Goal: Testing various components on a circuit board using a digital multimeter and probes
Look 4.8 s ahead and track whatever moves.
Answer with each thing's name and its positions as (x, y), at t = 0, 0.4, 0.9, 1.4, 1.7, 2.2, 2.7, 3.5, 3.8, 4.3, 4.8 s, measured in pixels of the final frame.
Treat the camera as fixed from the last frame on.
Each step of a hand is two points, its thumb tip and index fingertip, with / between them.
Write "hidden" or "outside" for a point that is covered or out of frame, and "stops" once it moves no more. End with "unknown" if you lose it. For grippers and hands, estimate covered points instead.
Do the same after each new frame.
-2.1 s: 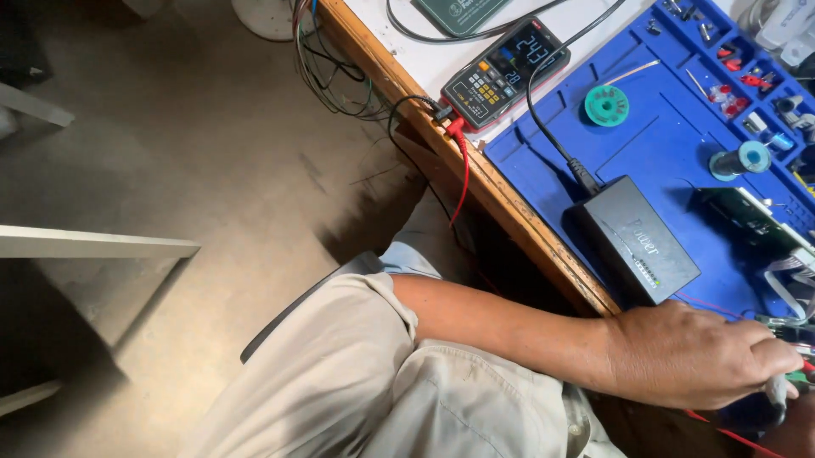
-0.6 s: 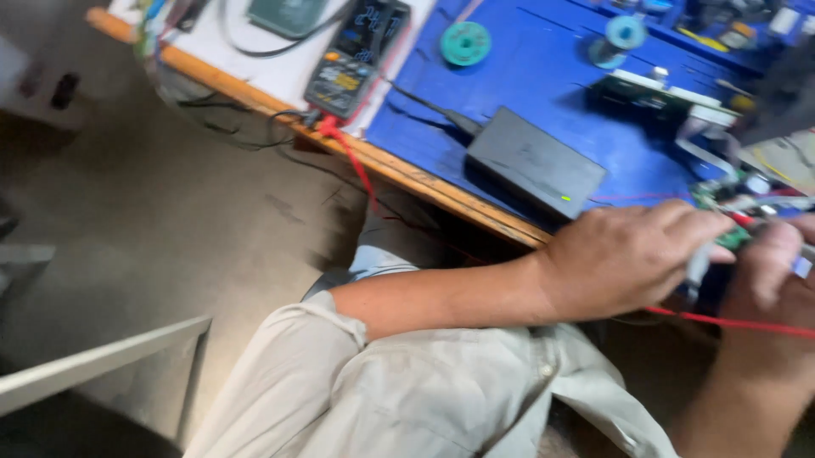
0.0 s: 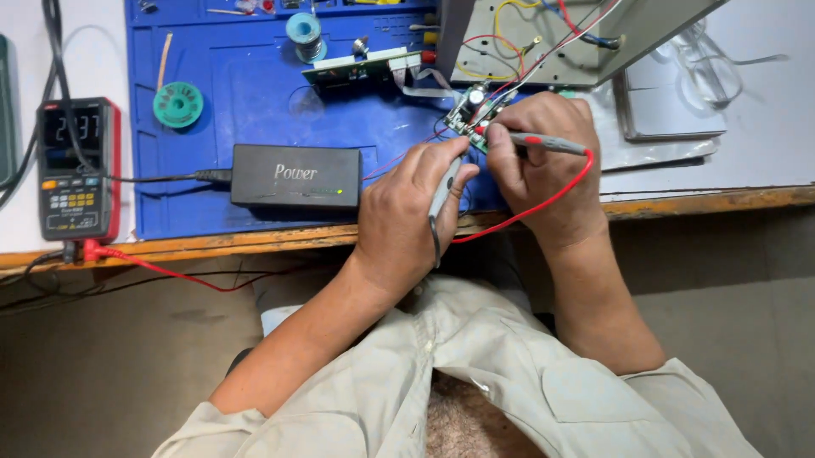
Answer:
red and grey multimeter probe: (532, 140) (547, 133) (547, 132) (549, 132) (559, 133) (602, 138) (598, 135) (580, 131) stops
black and grey multimeter probe: (444, 184) (450, 183) (449, 188) (444, 186) (429, 194) (428, 214) (428, 217) (430, 226) (429, 230) (429, 235) (431, 241)
left hand: (479, 172)/(470, 139) (478, 169)/(469, 139) (478, 171)/(469, 142) (474, 172)/(468, 140) (460, 174)/(457, 142) (460, 192)/(461, 163) (460, 195)/(462, 172) (456, 198)/(465, 185) (456, 198)/(465, 188) (456, 201)/(464, 196) (459, 207)/(466, 200)
right hand: (492, 125)/(495, 127) (507, 114)/(512, 125) (508, 115)/(512, 121) (511, 116)/(512, 126) (515, 117)/(513, 120) (560, 118)/(547, 113) (558, 118)/(548, 112) (541, 112)/(536, 106) stops

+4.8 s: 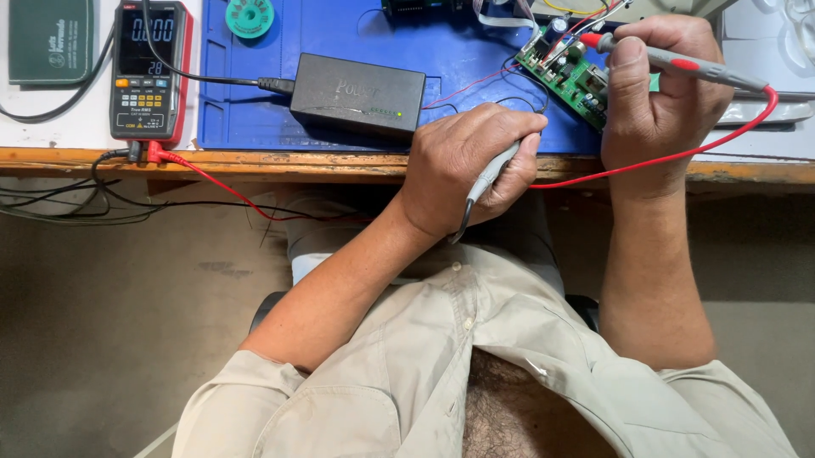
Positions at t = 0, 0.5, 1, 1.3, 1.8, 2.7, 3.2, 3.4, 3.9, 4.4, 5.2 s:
red and grey multimeter probe: (678, 62) (678, 61) (681, 63) (682, 63) (683, 63) (692, 63) (701, 63) (700, 63) (696, 69) (687, 81) (662, 92)
black and grey multimeter probe: (494, 169) (493, 170) (493, 171) (493, 171) (491, 174) (492, 174) (492, 174) (493, 172) (497, 151) (506, 148) (344, 79)
left hand: (529, 133)/(539, 124) (529, 134)/(541, 124) (529, 134)/(540, 124) (529, 135)/(539, 126) (529, 136)/(540, 127) (528, 136)/(539, 127) (528, 137)/(539, 126) (528, 136)/(539, 126) (529, 118)/(538, 101) (533, 114)/(542, 90) (375, 47)/(366, 4)
right hand: (634, 37)/(623, 36) (637, 37)/(624, 35) (640, 37)/(627, 37) (641, 37)/(627, 35) (643, 37)/(629, 35) (651, 34)/(634, 38) (654, 38)/(639, 44) (652, 40)/(638, 47) (648, 45)/(633, 47) (643, 58)/(630, 52) (625, 70)/(633, 52)

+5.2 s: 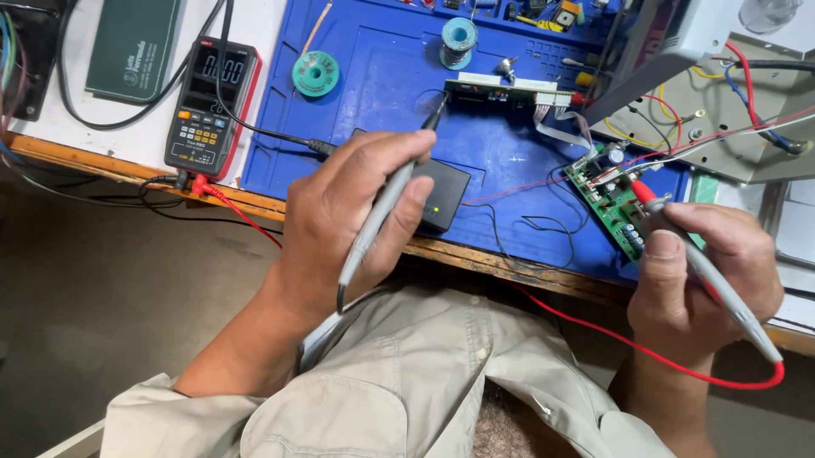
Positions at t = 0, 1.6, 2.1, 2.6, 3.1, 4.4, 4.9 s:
red and grey multimeter probe: (700, 265) (609, 216) (622, 228) (610, 219) (580, 179) (587, 199) (593, 203)
black and grey multimeter probe: (386, 204) hidden (428, 89) (418, 147) (417, 145) (438, 172) (442, 167)
green seven-segment display board: (507, 97) hidden (510, 76) (501, 97) (502, 103) (497, 93) (495, 88)
right hand: (668, 233)/(681, 210) (579, 192)/(603, 166) (591, 203)/(616, 176) (582, 196)/(605, 167) (559, 163)/(566, 121) (556, 179)/(570, 138) (559, 182)/(574, 125)

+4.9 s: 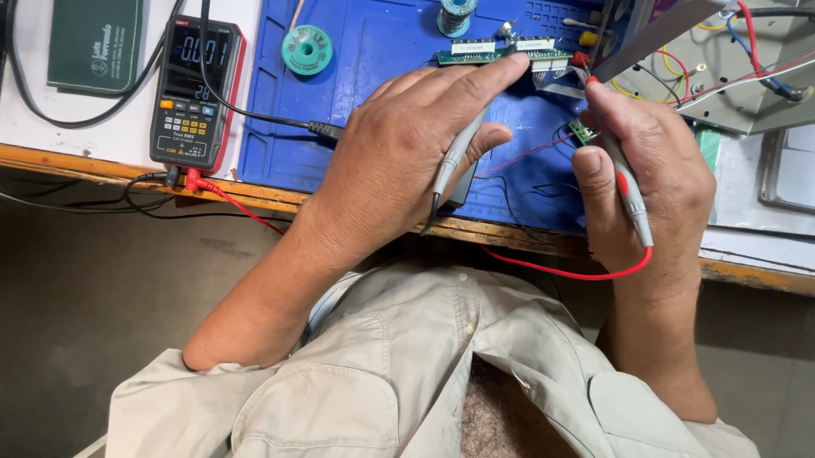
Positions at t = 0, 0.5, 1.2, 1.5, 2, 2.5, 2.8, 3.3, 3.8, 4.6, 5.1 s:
red and grey multimeter probe: (620, 165) (675, 167) (699, 198) (689, 200) (649, 177) (652, 187) (655, 189) (640, 185) (599, 170) (591, 175) (588, 179)
black and grey multimeter probe: (462, 140) (503, 117) (487, 151) (489, 154) (494, 136) (496, 99) (499, 80) (496, 102) (488, 125) (502, 26) (489, 22)
green seven-segment display board: (502, 55) (512, 55) (503, 65) (505, 68) (503, 65) (516, 53) (521, 48) (508, 57) (501, 67) (500, 74) (499, 79)
left hand: (509, 132)/(519, 60) (537, 121)/(551, 38) (522, 152)/(540, 79) (524, 155)/(543, 80) (534, 142)/(547, 56) (536, 107)/(549, 21) (537, 89)/(552, 3) (534, 113)/(549, 36) (528, 138)/(547, 72) (517, 16)/(515, 46) (522, 35)/(505, 63)
right hand: (587, 146)/(594, 87) (644, 152)/(673, 91) (661, 178)/(691, 152) (651, 177)/(668, 153) (615, 164)/(633, 128) (619, 171)/(638, 137) (619, 174)/(637, 141) (603, 172)/(620, 137) (564, 154)/(571, 129) (555, 162)/(563, 136) (552, 166)/(560, 141)

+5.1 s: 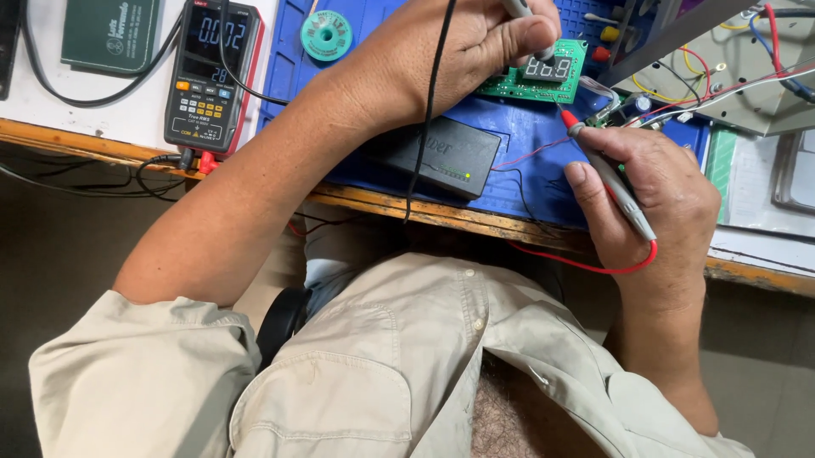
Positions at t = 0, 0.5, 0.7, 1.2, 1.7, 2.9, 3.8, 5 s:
red and grey multimeter probe: (607, 174) (604, 180) (602, 179) (603, 181) (601, 178) (590, 178) (599, 174) (585, 187)
black and grey multimeter probe: (520, 11) (521, 20) (527, 19) (534, 18) (541, 12) (552, 9) hidden (561, 17)
green seven-segment display board: (526, 70) (527, 71) (526, 71) (529, 72) (528, 72) (530, 77) (547, 84) (540, 86)
left hand: (555, 24)/(531, 55) (553, 50)/(543, 61) (563, 53)/(545, 63) (570, 58)/(544, 66) (574, 47)/(548, 58) (575, 50)/(541, 37) (559, 46)/(541, 37) (598, 54)/(564, 27)
right hand: (572, 161)/(581, 136) (569, 165)/(579, 140) (567, 166)/(578, 140) (569, 167)/(579, 140) (566, 166)/(575, 139) (562, 161)/(567, 137) (574, 165)/(577, 136) (563, 171)/(566, 149)

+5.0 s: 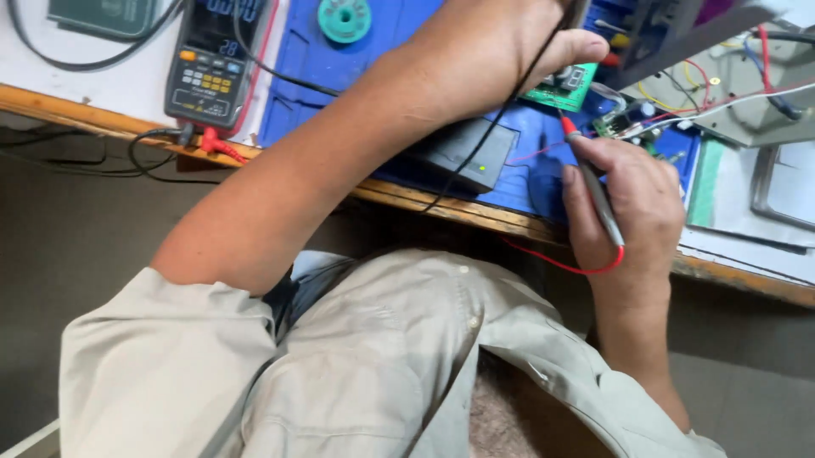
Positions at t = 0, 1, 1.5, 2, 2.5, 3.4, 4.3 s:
left hand: (609, 54)/(577, 26) (599, 53)/(568, 32) (570, 50)/(551, 32) (611, 52)/(574, 40) (606, 54)/(581, 32) (602, 42)/(560, 33) (604, 42)/(587, 13)

